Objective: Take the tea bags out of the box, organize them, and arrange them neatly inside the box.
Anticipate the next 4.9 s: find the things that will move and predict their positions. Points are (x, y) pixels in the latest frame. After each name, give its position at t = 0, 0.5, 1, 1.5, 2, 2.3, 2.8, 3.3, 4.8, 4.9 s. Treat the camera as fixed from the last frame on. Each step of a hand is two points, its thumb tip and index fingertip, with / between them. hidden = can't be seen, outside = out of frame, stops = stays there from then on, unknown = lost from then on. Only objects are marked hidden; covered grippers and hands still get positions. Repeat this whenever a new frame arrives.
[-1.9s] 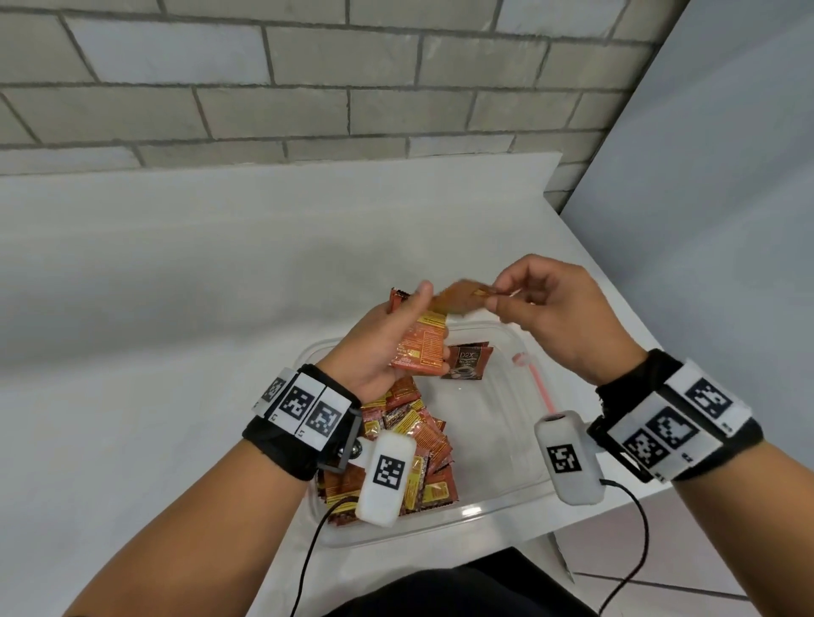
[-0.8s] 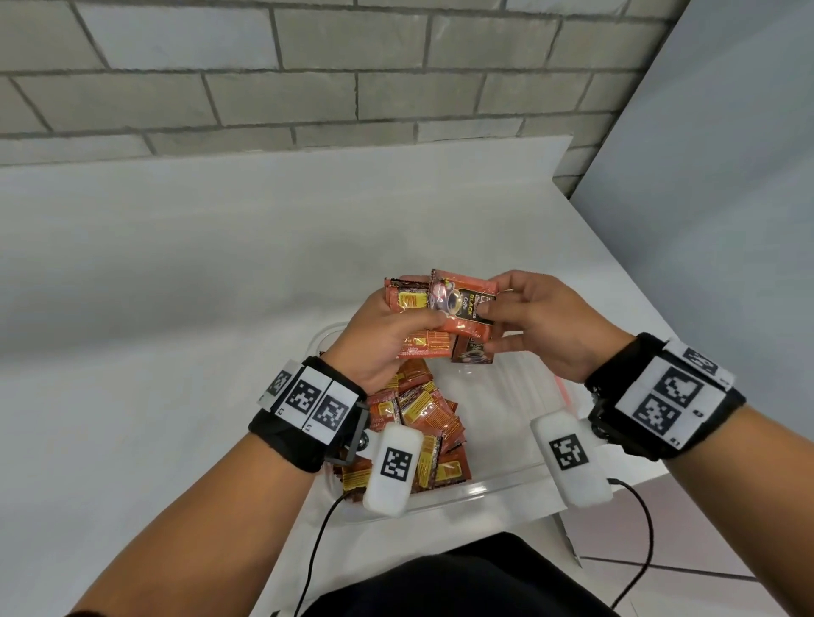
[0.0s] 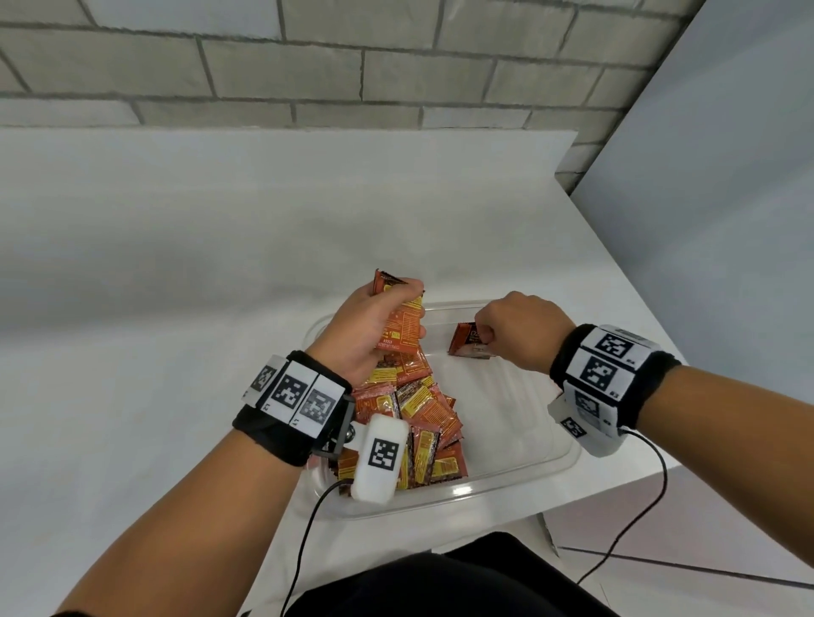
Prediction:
small stack of orange sachets: (399, 315) (400, 316) (402, 316) (409, 315) (418, 323) (420, 312) (400, 300) (397, 303) (421, 304) (422, 301)
orange and black sachet: hidden hidden hidden (429, 332) (468, 319) (465, 333) (484, 351) (473, 346) (480, 348) (480, 348)
left hand: (422, 282)/(423, 285) (423, 284)/(424, 286) (426, 286)/(426, 289) (433, 315)/(439, 308) (444, 293)/(449, 296) (451, 325)/(454, 293) (429, 294)/(424, 277) (425, 290)/(421, 277) (455, 272)/(455, 280) (448, 263)/(453, 274)
right hand: (496, 332)/(495, 342) (496, 323)/(486, 328) (496, 317)/(500, 320) (471, 306)/(477, 305) (482, 330)/(495, 321) (483, 313)/(479, 282) (497, 347)/(495, 344) (491, 340)/(496, 337) (480, 287)/(495, 284) (486, 286)/(502, 286)

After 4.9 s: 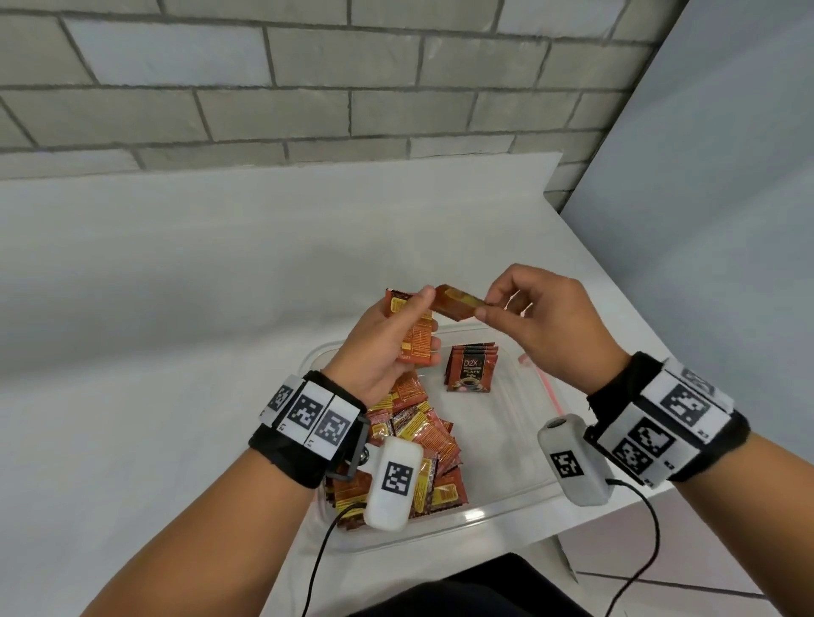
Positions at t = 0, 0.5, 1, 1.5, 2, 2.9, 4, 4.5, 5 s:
small stack of orange sachets: (412, 328) (413, 331) (393, 326) (385, 326) (388, 329) hidden hidden hidden hidden
orange and black sachet: (457, 303) (457, 337) (487, 372) (475, 371) (472, 371) (468, 375) hidden hidden hidden
orange and black sachet: hidden hidden hidden hidden hidden (431, 345) (500, 371) (478, 376) (474, 377)
left hand: (434, 290)/(442, 300) (445, 341)/(448, 315) (423, 313)/(417, 296) (412, 313)/(409, 297) (413, 314)/(411, 299) (441, 335)/(447, 327) (486, 328)/(483, 336) (464, 328)/(469, 355) (469, 334)/(477, 363)
right hand: (474, 311)/(489, 310) (477, 321)/(473, 295) (497, 364)/(495, 361) (494, 363)/(494, 364) (484, 362)/(489, 358) (456, 323)/(455, 313) (510, 346)/(500, 344) (494, 372)/(493, 371) (487, 357)/(489, 357)

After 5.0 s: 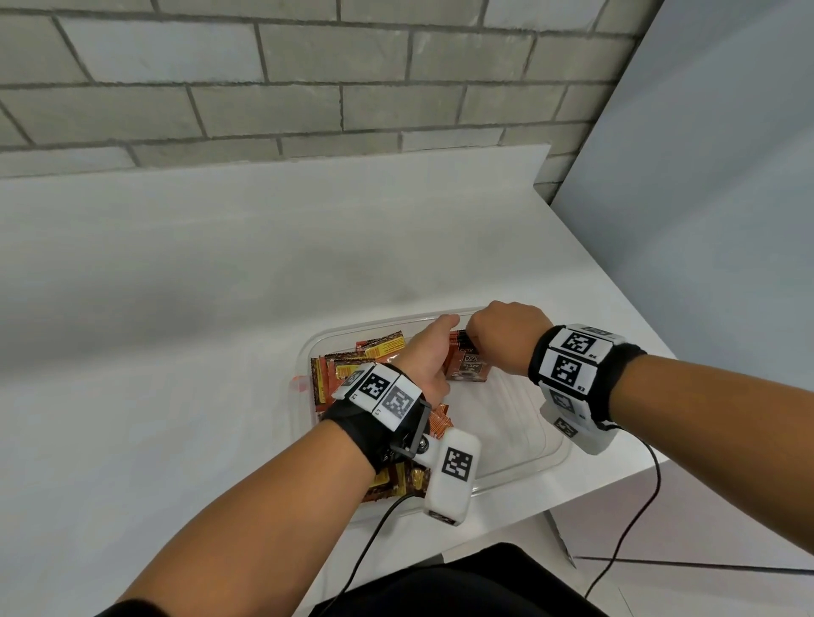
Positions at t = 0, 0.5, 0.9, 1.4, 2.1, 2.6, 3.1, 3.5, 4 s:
thick bunch of orange sachets: hidden hidden hidden hidden (365, 452) (365, 452) (383, 399) (433, 292) (435, 303)
left hand: (462, 318)/(470, 345) (463, 322)/(470, 350) (465, 325)/(469, 352) (393, 271)/(406, 288) (310, 348)/(316, 336) (311, 346)/(317, 332) (310, 312)/(308, 301) (424, 279)/(420, 277) (443, 295)/(476, 302)
right hand: (480, 341)/(482, 341) (479, 343)/(481, 336) (480, 340)/(482, 330) (454, 367)/(461, 366) (396, 408)/(415, 412) (352, 447)/(360, 416) (380, 400)/(381, 383) (441, 289)/(431, 274) (444, 296)/(455, 237)

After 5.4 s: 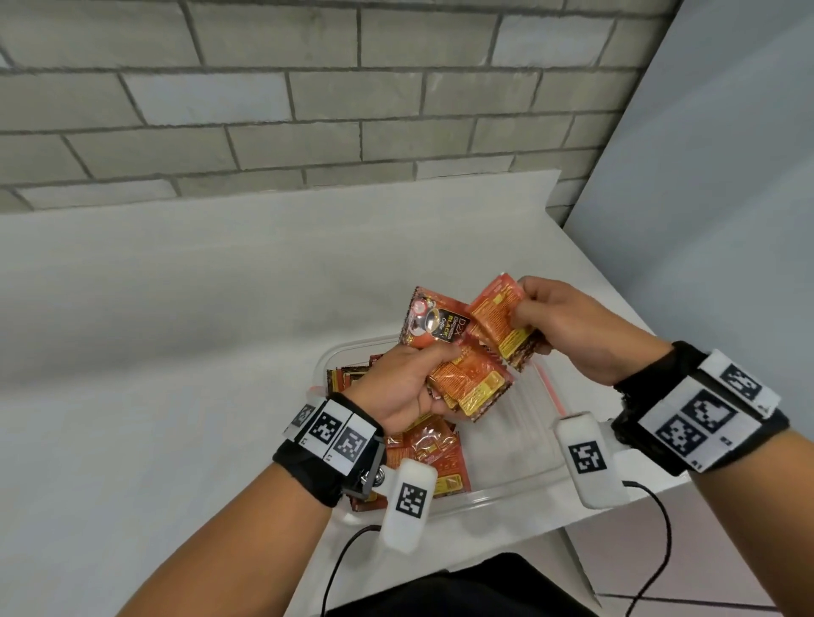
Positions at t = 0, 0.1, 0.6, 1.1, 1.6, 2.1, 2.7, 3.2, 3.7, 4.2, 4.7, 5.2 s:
thick bunch of orange sachets: (467, 346) (463, 346) (444, 347) (476, 340) (477, 340) (467, 339) (468, 327) (465, 312) (470, 336) (474, 334) stops
left hand: (462, 351)/(476, 351) (457, 343)/(474, 343) (453, 343)/(470, 352) (473, 366)/(483, 348) (458, 359)/(473, 335) (464, 348)/(462, 326) (449, 314)/(461, 316) (496, 331)/(498, 311) (486, 337)/(495, 328) (478, 294)/(504, 304) (486, 297)/(510, 308) (482, 287)/(505, 305)
right hand: (506, 318)/(504, 317) (491, 335)/(494, 337) (516, 321)/(503, 303) (506, 329)/(487, 323) (501, 336)/(492, 322) (493, 345)/(478, 328) (498, 325)/(485, 308) (473, 323)/(459, 294) (456, 387)/(455, 262) (454, 384)/(460, 278) (457, 384)/(462, 278) (452, 382)/(452, 295)

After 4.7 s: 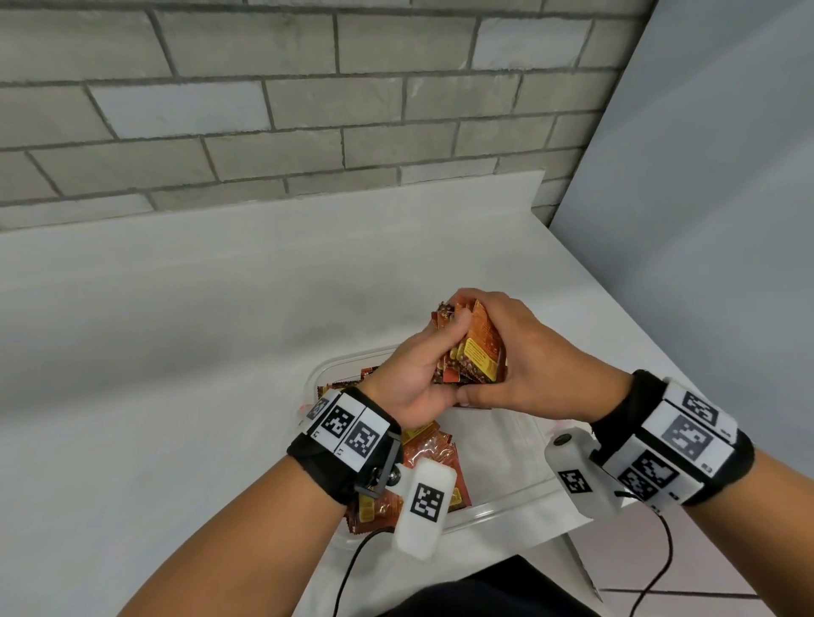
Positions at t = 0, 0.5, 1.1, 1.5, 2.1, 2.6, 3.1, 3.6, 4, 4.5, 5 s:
thick bunch of orange sachets: (471, 345) (468, 345) (458, 366) (440, 358) (430, 355) (422, 351) (407, 343) (408, 345) (410, 346) stops
orange and black sachet: hidden hidden (469, 369) (485, 323) (459, 350) (469, 343) (488, 321) (469, 385) stops
left hand: (478, 310)/(502, 318) (473, 299)/(497, 315) (470, 363)/(477, 308) (448, 327)/(465, 320) (456, 356)/(462, 315) (447, 340)/(455, 320) (432, 330)/(421, 302) (433, 328)/(425, 306) (437, 330)/(429, 305) (440, 333)/(433, 310) (437, 329)/(432, 312)
right hand: (451, 399)/(452, 289) (447, 397)/(443, 307) (473, 365)/(460, 310) (487, 333)/(506, 328) (465, 359)/(475, 310) (485, 344)/(469, 322) (510, 321)/(512, 323) (493, 379)/(489, 380) (489, 380)/(486, 375) (482, 378)/(478, 372) (485, 375)/(486, 360)

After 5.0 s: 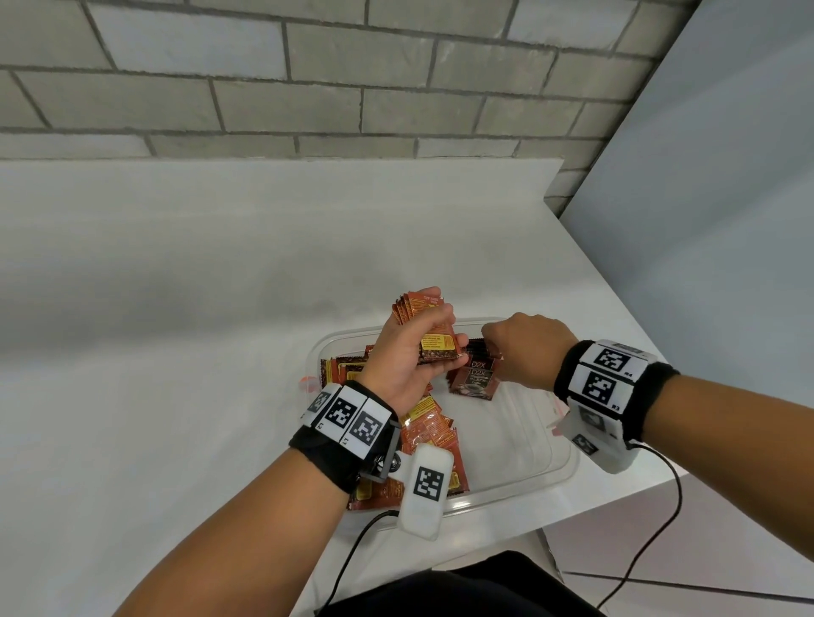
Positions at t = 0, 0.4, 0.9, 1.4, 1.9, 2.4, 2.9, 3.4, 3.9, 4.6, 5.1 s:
thick bunch of orange sachets: (427, 328) (447, 338) (441, 332) (433, 332) (431, 331) (431, 337) (414, 323) (417, 324) (421, 325) (431, 331) (437, 335)
orange and black sachet: hidden (462, 343) (480, 287) (475, 328) (463, 301) (462, 317) (489, 336) (477, 377) (475, 375) (481, 382) (481, 382)
orange and black sachet: hidden hidden hidden hidden hidden hidden hidden hidden hidden (442, 332) (471, 290)
left hand: (454, 311)/(449, 293) (470, 328)/(471, 297) (447, 302)/(464, 304) (461, 327)/(464, 289) (463, 326)/(470, 314) (465, 336)/(470, 319) (432, 293)/(429, 283) (437, 299)/(435, 285) (443, 305)/(442, 287) (447, 317)/(454, 305) (447, 296)/(463, 309)
right hand: (492, 363)/(494, 347) (469, 322)/(465, 292) (503, 296)/(511, 290) (481, 303)/(478, 281) (470, 324)/(496, 347) (472, 318)/(479, 286) (505, 332)/(510, 327) (493, 382)/(501, 379) (494, 372)/(499, 368) (485, 309)/(491, 315) (492, 286)/(496, 279)

